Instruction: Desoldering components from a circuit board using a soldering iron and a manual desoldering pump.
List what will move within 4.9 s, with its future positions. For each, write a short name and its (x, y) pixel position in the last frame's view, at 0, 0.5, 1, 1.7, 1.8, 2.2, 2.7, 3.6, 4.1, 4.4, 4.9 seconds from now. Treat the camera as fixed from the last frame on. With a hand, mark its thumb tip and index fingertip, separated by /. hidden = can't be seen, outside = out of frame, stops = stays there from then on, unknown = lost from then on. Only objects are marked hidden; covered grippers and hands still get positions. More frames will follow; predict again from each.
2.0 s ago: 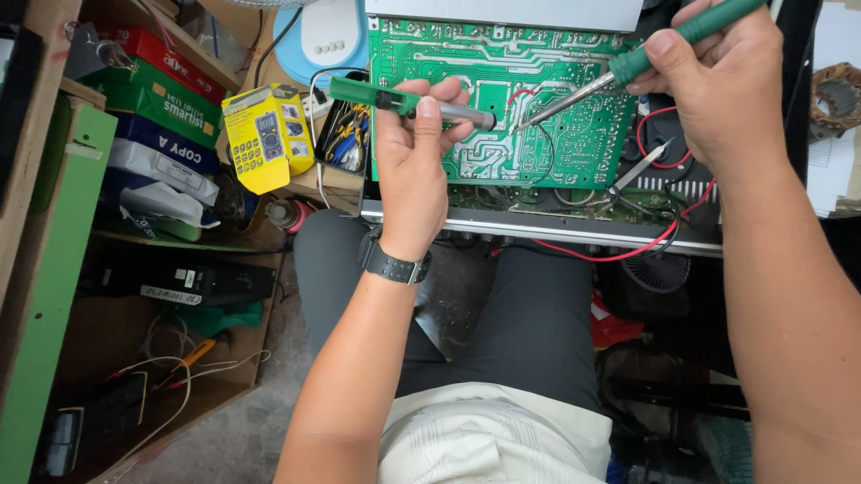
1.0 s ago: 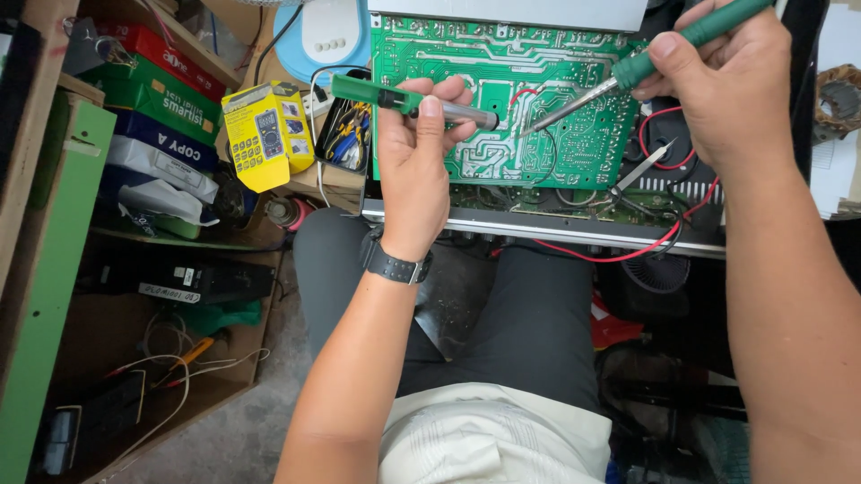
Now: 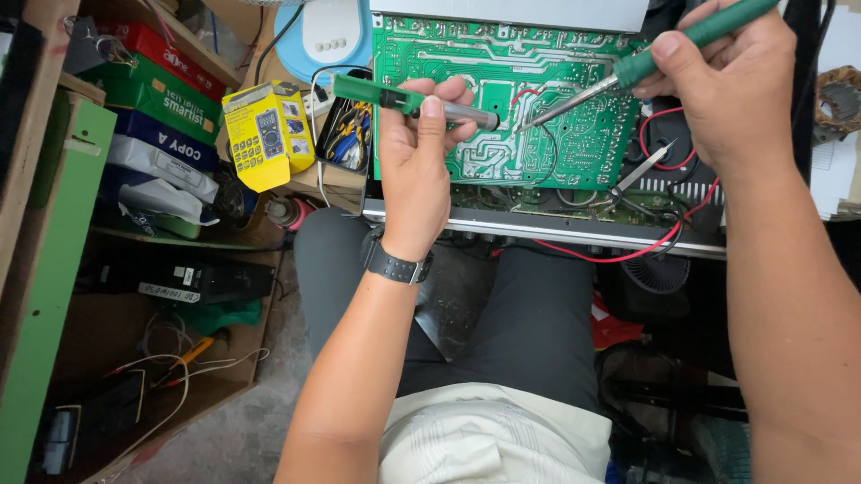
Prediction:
green-handled soldering iron: (635, 69) (632, 79) (662, 55) (641, 63) (642, 64) (640, 62) (638, 61) stops
left hand: (429, 105)/(433, 88) (430, 105)/(432, 88) (430, 104)/(433, 87) (433, 105)/(435, 88) (434, 105)/(436, 88) (433, 105)/(435, 88) (442, 105)/(443, 86) (446, 111)/(446, 84) (432, 109)/(440, 86) stops
right hand: (661, 37)/(686, 30) (651, 47)/(675, 39) (699, 16)/(721, 10) (666, 30)/(681, 29) (665, 30)/(684, 27) (665, 30)/(686, 28) (663, 28)/(686, 23) (662, 30)/(679, 33) (660, 29)/(680, 30) (657, 30)/(678, 31) (654, 33)/(674, 32)

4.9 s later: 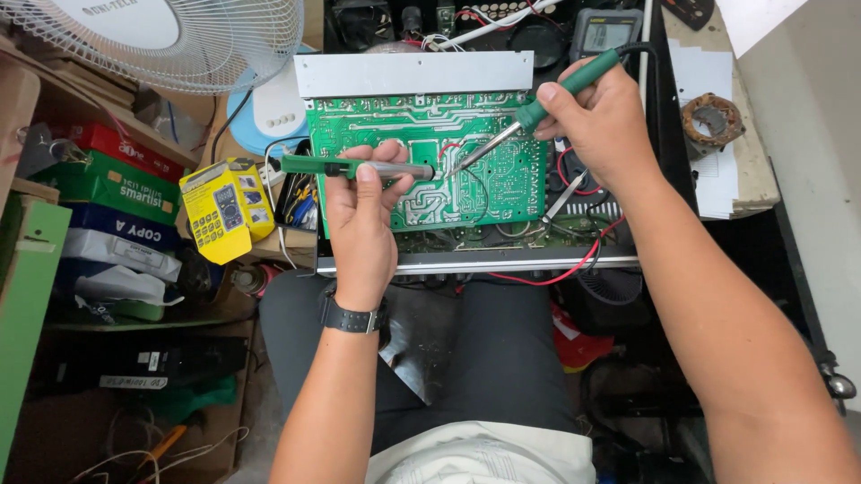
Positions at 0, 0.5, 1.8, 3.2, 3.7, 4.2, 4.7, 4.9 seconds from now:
green-handled soldering iron: (533, 114) (533, 114) (530, 112) (523, 100) stops
right hand: (543, 89)/(560, 86) (543, 87)/(559, 84) (539, 87)/(553, 81) (531, 72)/(546, 64) stops

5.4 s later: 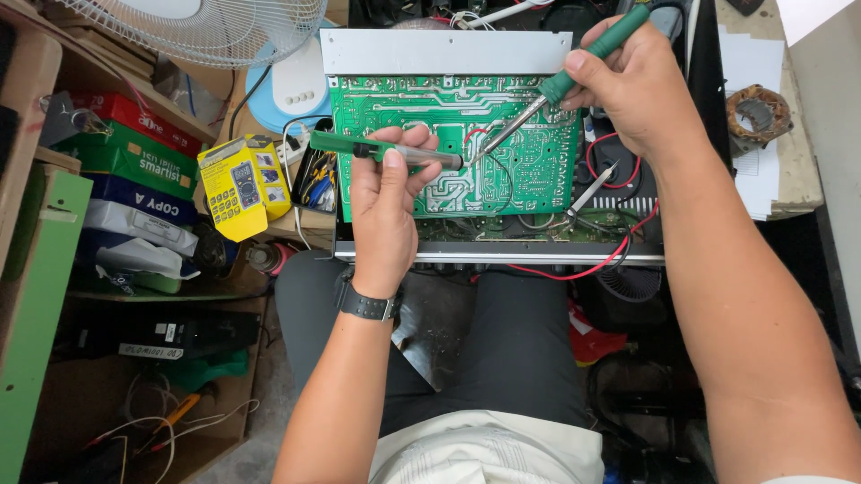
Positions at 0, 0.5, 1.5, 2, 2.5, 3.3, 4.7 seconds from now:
green and silver desoldering pump: (386, 152) (388, 152) (402, 162) (389, 173) (414, 192) (422, 199) (341, 172)
left hand: (392, 157)/(398, 133) (396, 158)/(401, 135) (420, 170)/(420, 144) (405, 183)/(397, 150) (439, 194)/(430, 165) (447, 202)/(432, 174) (350, 170)/(339, 146)

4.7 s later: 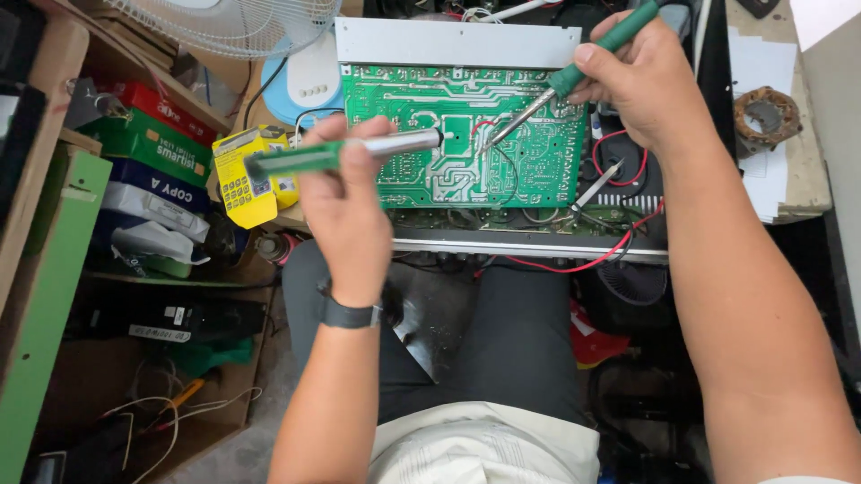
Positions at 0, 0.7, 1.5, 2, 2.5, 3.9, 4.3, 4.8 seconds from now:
green and silver desoldering pump: (347, 152) (371, 166) (383, 173) (364, 155) (378, 158) stops
green-handled soldering iron: (566, 79) (587, 73) (587, 70) (597, 62) (609, 87) (583, 98) stops
left hand: (355, 149)/(346, 127) (275, 133)/(385, 184) (358, 128)/(391, 154) (372, 140)/(369, 130) (405, 164)/(389, 138) (396, 162)/(384, 145) stops
right hand: (579, 51)/(596, 38) (601, 39)/(615, 28) (602, 37)/(611, 25) (617, 31)/(627, 22) (634, 58)/(646, 59) (600, 73)/(605, 77) (605, 67)/(611, 72) (606, 68)/(613, 73)

